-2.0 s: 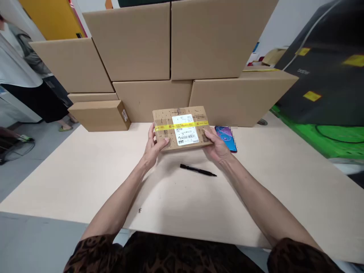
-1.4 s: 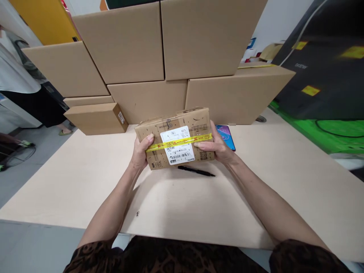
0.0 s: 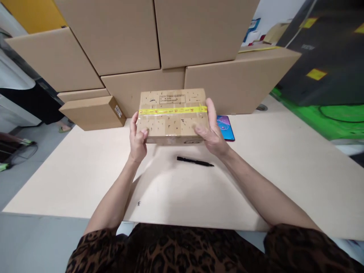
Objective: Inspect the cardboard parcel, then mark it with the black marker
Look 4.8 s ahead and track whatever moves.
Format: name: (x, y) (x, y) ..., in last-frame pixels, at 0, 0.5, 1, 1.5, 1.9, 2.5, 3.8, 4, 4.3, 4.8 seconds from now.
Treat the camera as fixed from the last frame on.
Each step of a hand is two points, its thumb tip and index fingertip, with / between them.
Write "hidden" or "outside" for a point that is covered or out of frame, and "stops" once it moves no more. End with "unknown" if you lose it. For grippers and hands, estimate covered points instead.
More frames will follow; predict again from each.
SF cardboard parcel with yellow tape: (172, 116) (176, 121) (181, 121) (181, 121) (180, 120) (179, 121) (178, 124) (172, 121) (170, 126) (161, 133)
left hand: (146, 127)/(141, 112) (159, 132)/(159, 121) (160, 137)/(158, 120) (149, 129)/(155, 121) (150, 124)/(153, 117) (155, 130)/(145, 115) (166, 133)/(152, 120) (154, 129)/(137, 118) (152, 133)/(132, 113) (175, 153)/(167, 125)

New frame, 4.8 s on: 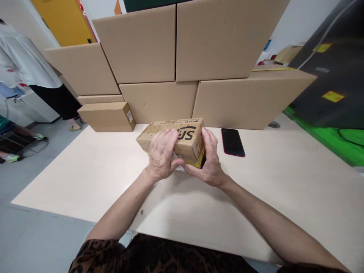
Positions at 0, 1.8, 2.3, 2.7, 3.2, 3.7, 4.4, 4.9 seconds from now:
SF cardboard parcel with yellow tape: (172, 141) hidden (177, 142) (182, 144) (190, 136) (188, 139) stops
left hand: (184, 163)/(179, 134) (226, 182)/(213, 134) (170, 133)/(163, 119) (160, 134)/(156, 119) (170, 152)/(164, 121) (157, 131)/(152, 117) (175, 142)/(155, 118) (162, 136)/(160, 120)

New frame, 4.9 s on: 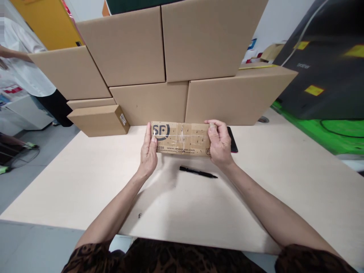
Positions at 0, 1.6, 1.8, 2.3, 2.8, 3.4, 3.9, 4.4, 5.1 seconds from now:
SF cardboard parcel with yellow tape: (181, 139) (192, 143) (191, 145) (184, 157) (187, 142) (171, 127) (175, 128) (173, 126) (182, 125)
left hand: (155, 137)/(153, 122) (160, 144)/(155, 121) (164, 145)/(160, 123) (151, 132)/(157, 132) (162, 143)/(157, 124) (145, 135)/(146, 125) (146, 134)/(148, 131) (151, 139)/(147, 127) (161, 150)/(148, 124)
right hand: (210, 126)/(206, 124) (221, 121)/(210, 122) (221, 124)/(208, 128) (211, 131)/(199, 127) (209, 123)/(199, 127) (198, 138)/(197, 116) (209, 126)/(199, 119) (194, 140)/(209, 123) (206, 129)/(205, 126)

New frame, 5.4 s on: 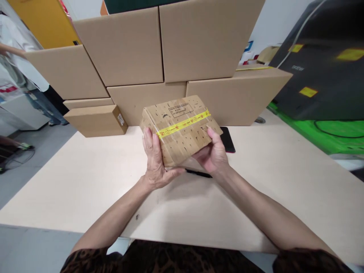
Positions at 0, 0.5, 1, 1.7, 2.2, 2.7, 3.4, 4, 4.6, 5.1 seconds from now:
SF cardboard parcel with yellow tape: (181, 130) (181, 127) (174, 133) (181, 131) (179, 137) (186, 149) (185, 123) (168, 135) (170, 137) (170, 147)
left hand: (184, 174)/(155, 134) (163, 157)/(161, 135) unknown
right hand: (207, 126)/(200, 129) (205, 128)/(196, 133) (192, 139)/(200, 128) (209, 128)/(206, 119) (202, 134)/(212, 120) (230, 107)/(204, 118) (215, 127)/(215, 112) (183, 169)/(214, 124) (179, 169)/(223, 124) (175, 177)/(198, 146)

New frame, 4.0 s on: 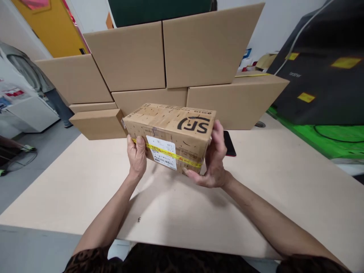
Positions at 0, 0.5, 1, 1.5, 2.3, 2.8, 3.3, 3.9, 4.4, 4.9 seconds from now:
SF cardboard parcel with yellow tape: (170, 138) (172, 140) (172, 149) (166, 151) (170, 160) (178, 147) (181, 152) (185, 142) (177, 146) (182, 138)
left hand: (140, 137)/(141, 135) (141, 139)/(141, 131) (152, 142)/(147, 123) (205, 212)/(213, 172) (149, 148)/(150, 121) (167, 157)/(148, 127) (145, 146)/(142, 118) (159, 144)/(153, 122) (142, 130)/(149, 128) (162, 150)/(150, 121)
right hand: (185, 172)/(214, 128) (180, 172)/(223, 128) (176, 179)/(199, 148) (179, 172)/(184, 148) (181, 181)/(196, 153) (184, 169)/(212, 122) (200, 149)/(201, 127) (208, 129)/(202, 121) (187, 174)/(203, 125) (199, 155)/(214, 116)

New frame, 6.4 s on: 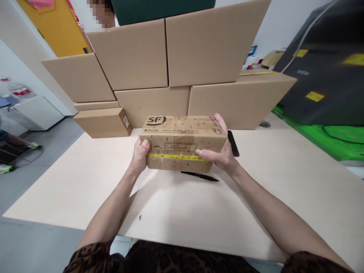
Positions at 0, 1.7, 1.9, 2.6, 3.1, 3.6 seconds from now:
SF cardboard parcel with yellow tape: (182, 142) (191, 141) (189, 144) stops
black marker: (200, 176) (200, 176) (200, 176) (197, 173) (266, 170) (245, 156)
right hand: (198, 153)/(216, 114) (213, 122)/(208, 123) (210, 124)/(205, 123) (210, 181)/(202, 180) (232, 163)/(229, 161) (222, 149)/(221, 151)

